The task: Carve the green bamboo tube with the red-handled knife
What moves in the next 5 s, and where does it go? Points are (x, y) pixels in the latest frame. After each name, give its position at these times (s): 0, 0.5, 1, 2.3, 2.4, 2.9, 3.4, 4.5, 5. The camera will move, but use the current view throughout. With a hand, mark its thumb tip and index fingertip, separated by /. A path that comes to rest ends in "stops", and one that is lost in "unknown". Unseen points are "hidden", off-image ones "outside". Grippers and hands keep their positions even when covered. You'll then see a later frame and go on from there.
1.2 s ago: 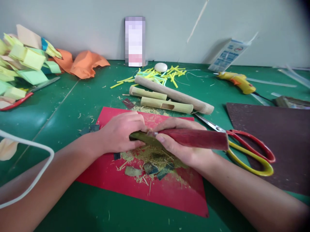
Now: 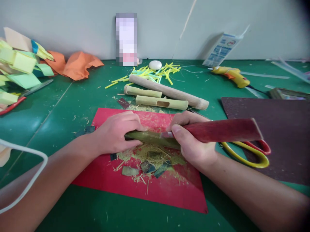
red-handled carving knife: (211, 131) (184, 129) (184, 130) (185, 132) (185, 132) (184, 134) (185, 134) (186, 132) (206, 131)
right hand: (168, 124)/(173, 134) (152, 128)/(153, 130) (152, 129)/(152, 131) (151, 131)/(153, 132) (150, 132)/(153, 132) (150, 135)/(151, 133) (151, 135)/(154, 135) (151, 132)/(154, 134) (163, 128)/(173, 137)

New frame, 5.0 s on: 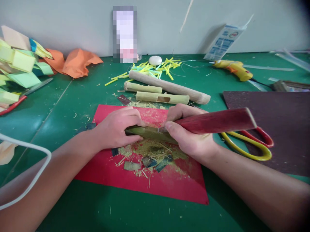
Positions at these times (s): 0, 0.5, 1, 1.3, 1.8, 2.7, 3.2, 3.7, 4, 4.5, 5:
red-handled carving knife: (207, 123) (212, 122) (196, 123) (185, 123) (184, 124) (211, 119) (187, 123) (190, 124) (207, 122) (200, 126) (186, 125)
right hand: (163, 122)/(174, 131) (168, 121)/(178, 130) (159, 121)/(162, 126) (151, 125)/(153, 126) (150, 126)/(152, 127) (165, 119)/(177, 128) (151, 125)/(154, 125) (154, 123)/(157, 129) (164, 122)/(171, 131) (160, 121)/(162, 129) (151, 126)/(153, 126)

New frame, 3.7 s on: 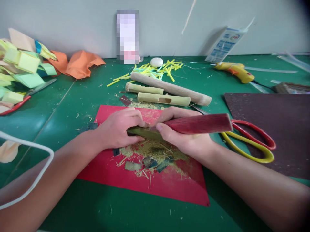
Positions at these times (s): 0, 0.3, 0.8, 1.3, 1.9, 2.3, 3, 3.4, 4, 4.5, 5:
red-handled carving knife: (191, 125) (208, 124) (200, 127) (187, 126) (185, 128) (208, 125) (214, 126) (188, 125) (186, 125) (207, 126) (209, 128)
right hand: (155, 124)/(159, 130) (165, 123)/(172, 132) (161, 122)/(163, 130) (152, 126)/(154, 126) (153, 126)/(154, 128) (164, 123)/(173, 134) (167, 117)/(172, 127) (153, 125)/(155, 126) (153, 126)/(154, 126) (165, 122)/(171, 134) (164, 122)/(168, 129)

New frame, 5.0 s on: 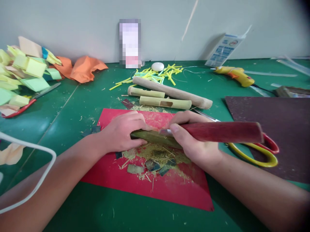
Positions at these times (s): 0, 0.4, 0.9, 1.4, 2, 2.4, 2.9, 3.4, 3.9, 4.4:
red-handled carving knife: (211, 132) (190, 129) (200, 131) (215, 129) (189, 129) (189, 129) (189, 125) (189, 126) (189, 128) (187, 129)
right hand: (167, 125)/(171, 133) (155, 129)/(157, 130) (160, 128)/(165, 135) (170, 124)/(179, 136) (154, 130)/(157, 131) (153, 131)/(157, 131) (155, 127)/(159, 129) (155, 129)/(157, 128) (155, 130)/(158, 129) (154, 131)/(156, 130)

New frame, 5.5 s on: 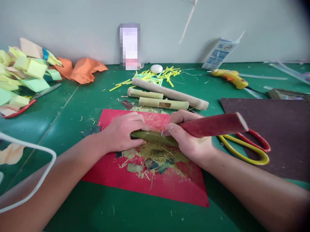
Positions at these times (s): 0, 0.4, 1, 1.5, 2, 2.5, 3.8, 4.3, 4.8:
red-handled carving knife: (204, 127) (208, 125) (188, 128) (198, 128) (208, 126) (192, 129) (188, 128) (188, 128) (208, 125)
right hand: (166, 123)/(175, 134) (168, 123)/(178, 132) (157, 128)/(159, 130) (161, 127)/(166, 135) (170, 124)/(177, 135) (158, 127)/(162, 131) (156, 128)/(159, 131) (157, 127)/(161, 132) (168, 124)/(178, 134)

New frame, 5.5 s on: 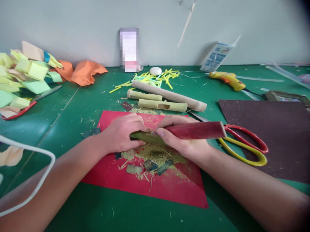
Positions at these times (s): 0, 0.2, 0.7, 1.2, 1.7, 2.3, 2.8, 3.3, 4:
red-handled carving knife: (189, 131) (187, 131) (183, 130) (182, 129) (189, 132) (197, 128) (192, 128) (185, 129) (183, 129)
right hand: (155, 129)/(158, 133) (154, 131)/(156, 132) (153, 132)/(154, 131) (152, 132)/(155, 131) (156, 130)/(162, 135) (161, 125)/(167, 133) (157, 126)/(165, 131) (153, 130)/(158, 131) (151, 133)/(156, 131)

